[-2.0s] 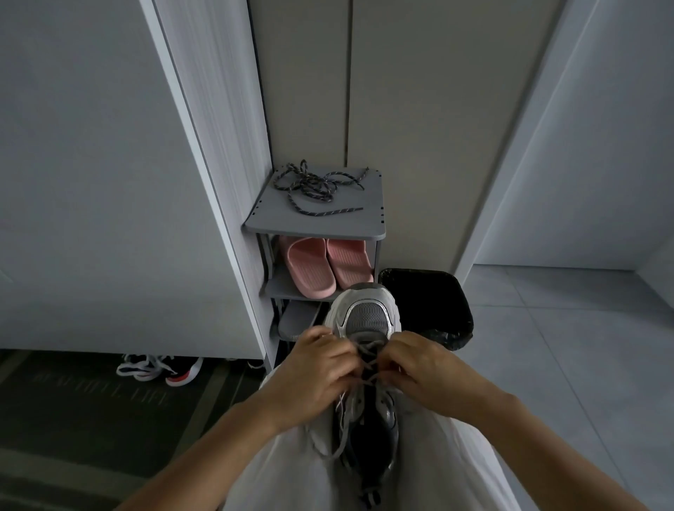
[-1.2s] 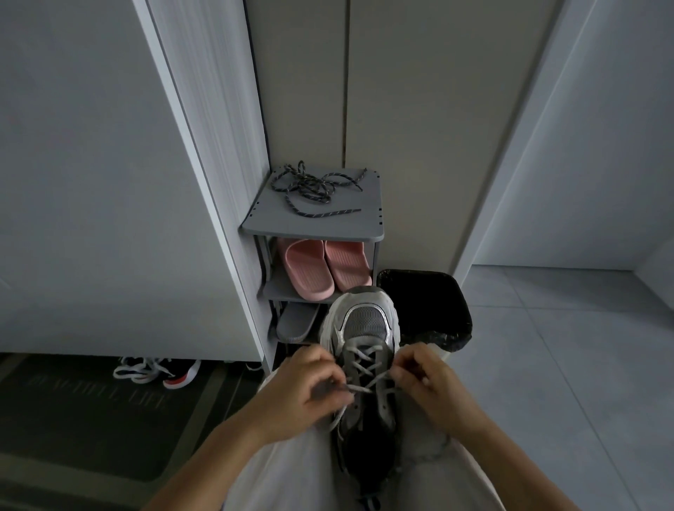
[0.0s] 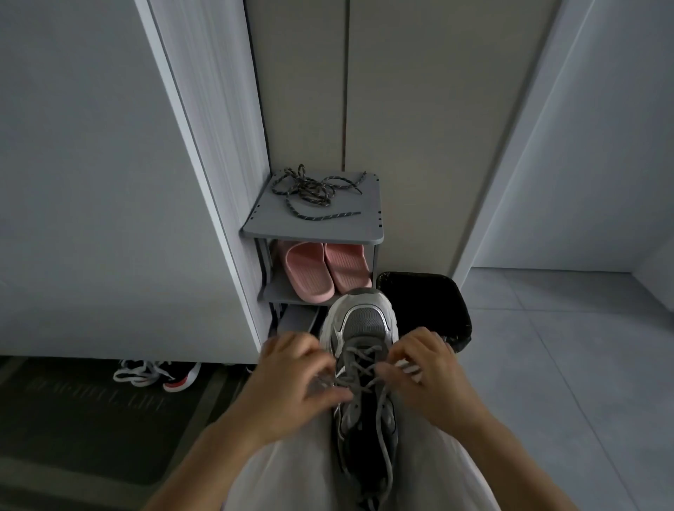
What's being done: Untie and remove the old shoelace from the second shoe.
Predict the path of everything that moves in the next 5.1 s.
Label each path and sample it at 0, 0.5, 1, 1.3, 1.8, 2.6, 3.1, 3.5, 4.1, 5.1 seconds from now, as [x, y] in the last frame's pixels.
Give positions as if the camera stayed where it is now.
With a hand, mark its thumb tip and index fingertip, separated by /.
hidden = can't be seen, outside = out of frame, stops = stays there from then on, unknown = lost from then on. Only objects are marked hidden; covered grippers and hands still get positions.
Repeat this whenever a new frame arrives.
left hand: [354, 395]/[333, 376] [301, 360]/[296, 366] [369, 399]/[349, 395] [323, 367]/[308, 373] [360, 396]/[347, 374] [371, 404]/[360, 359] [371, 398]/[365, 368] [369, 353]/[363, 347] [352, 373]/[353, 363] [305, 359]/[308, 370]
right hand: [377, 367]/[387, 370] [449, 325]/[457, 351] [364, 374]/[386, 377] [422, 339]/[448, 361] [375, 365]/[384, 366] [401, 344]/[392, 370] [429, 330]/[433, 342] [372, 366]/[365, 360] [410, 336]/[406, 341] [413, 351]/[416, 350]

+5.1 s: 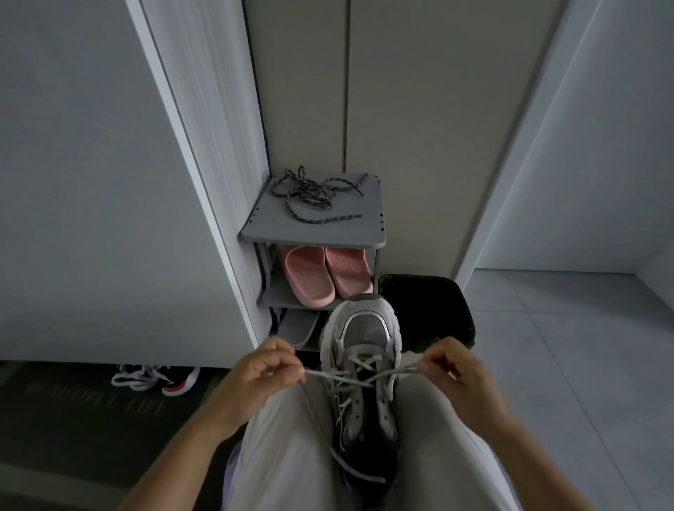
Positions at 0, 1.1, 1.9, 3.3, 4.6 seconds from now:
light grey shoelace: [364, 375] [368, 371] [368, 368] [345, 372] [362, 364]
left hand: [305, 371]/[308, 382] [362, 385]/[352, 384] [364, 372]/[358, 366] [307, 365]/[297, 349] [361, 356]/[358, 352]
right hand: [417, 361]/[420, 361] [362, 378]/[381, 379] [370, 369]/[392, 388] [366, 357]/[379, 343] [363, 357]/[363, 350]

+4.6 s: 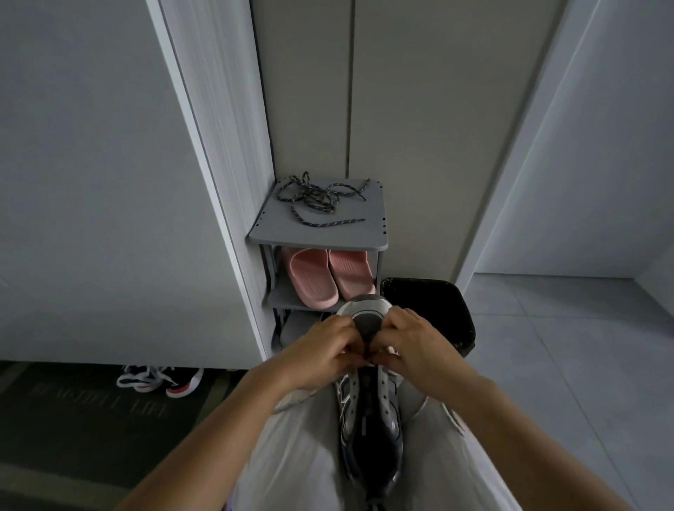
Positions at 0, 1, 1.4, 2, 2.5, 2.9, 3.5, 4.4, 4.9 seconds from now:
left hand: [365, 353]/[363, 349] [380, 365]/[369, 350] [365, 383]/[352, 374] [362, 374]/[345, 364] [298, 343]/[291, 355] [370, 355]/[366, 351] [379, 368]/[374, 348] [277, 357]/[282, 363] [375, 359]/[372, 348]
right hand: [367, 354]/[367, 348] [373, 361]/[378, 355] [388, 360]/[395, 358] [387, 348]/[391, 340] [420, 358]/[426, 364] [370, 346]/[373, 335] [386, 367]/[398, 381] [466, 327]/[469, 332] [367, 350]/[371, 341]

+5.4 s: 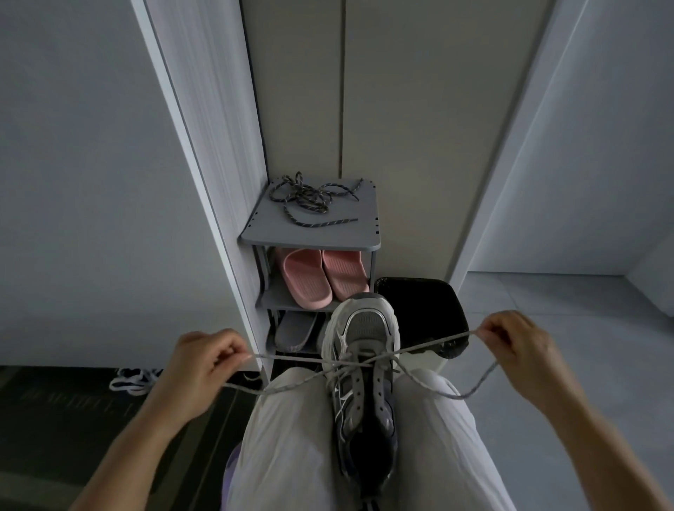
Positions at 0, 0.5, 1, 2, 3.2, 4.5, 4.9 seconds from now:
light grey shoelace: [364, 362] [372, 358] [370, 348] [346, 355] [340, 371] stops
left hand: [250, 359]/[251, 361] [365, 370]/[371, 336] [374, 379]/[373, 368] [350, 390]/[340, 344] [356, 401]/[350, 363] [354, 389]/[351, 357] [342, 369]/[346, 373]
right hand: [477, 331]/[479, 336] [377, 349]/[387, 347] [386, 353]/[389, 363] [367, 358]/[368, 361] [365, 370]/[361, 369] [359, 370]/[363, 376] [353, 377]/[358, 383]

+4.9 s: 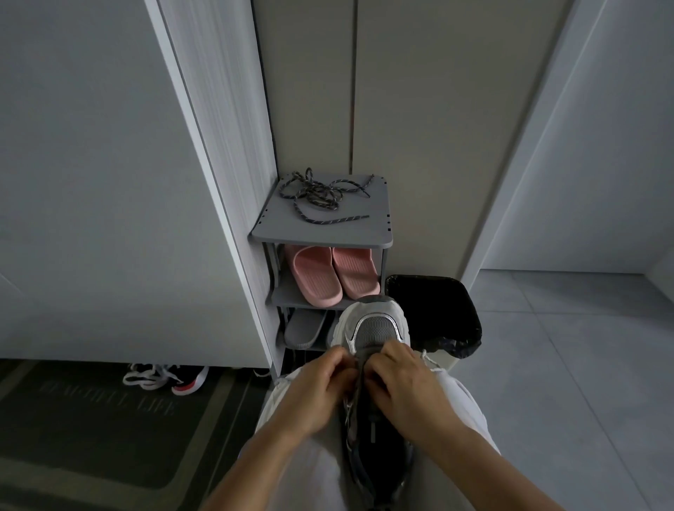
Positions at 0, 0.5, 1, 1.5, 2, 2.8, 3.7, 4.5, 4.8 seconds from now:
light grey shoelace: [357, 369] [356, 368] [358, 366] [380, 355] [382, 358] [393, 363] [353, 373] [364, 351] [395, 354]
left hand: [354, 369]/[358, 374] [351, 366]/[352, 377] [366, 383]/[362, 360] [359, 363]/[361, 356] [374, 367]/[378, 347] [396, 370]/[385, 375] [341, 393]/[338, 396] [370, 359]/[350, 332] [399, 366]/[385, 376]
right hand: [365, 378]/[370, 384] [372, 370]/[375, 380] [380, 384]/[371, 374] [407, 346]/[413, 352] [386, 365]/[407, 354] [399, 377]/[403, 373] [394, 369]/[397, 375] [391, 363]/[393, 366] [401, 362]/[402, 366]

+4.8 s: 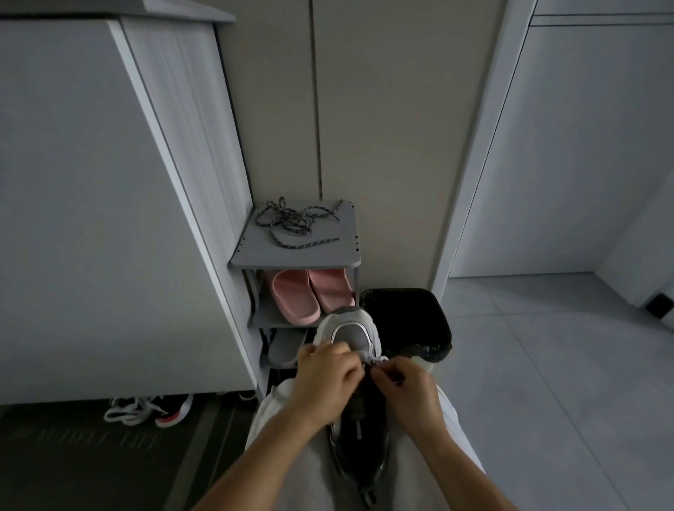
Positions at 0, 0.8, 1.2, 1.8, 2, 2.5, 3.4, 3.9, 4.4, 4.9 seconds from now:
light grey shoelace: [366, 362] [367, 364] [369, 363] [308, 391] [299, 386] [345, 377] [287, 389] [282, 383] [284, 389] [289, 381]
left hand: [369, 372]/[358, 383] [364, 375]/[359, 377] [357, 373]/[346, 374] [266, 383]/[263, 371] [371, 398]/[362, 379] [351, 373]/[350, 373] [365, 383]/[365, 381] [358, 372]/[358, 373] [356, 372]/[360, 378] [361, 357]/[362, 356]
right hand: [373, 369]/[374, 372] [374, 366]/[386, 357] [387, 344]/[397, 344] [368, 374]/[370, 366] [369, 374]/[378, 353] [366, 377]/[362, 350] [370, 354]/[373, 365] [363, 378]/[373, 363] [369, 377]/[365, 366] [376, 351]/[377, 356]

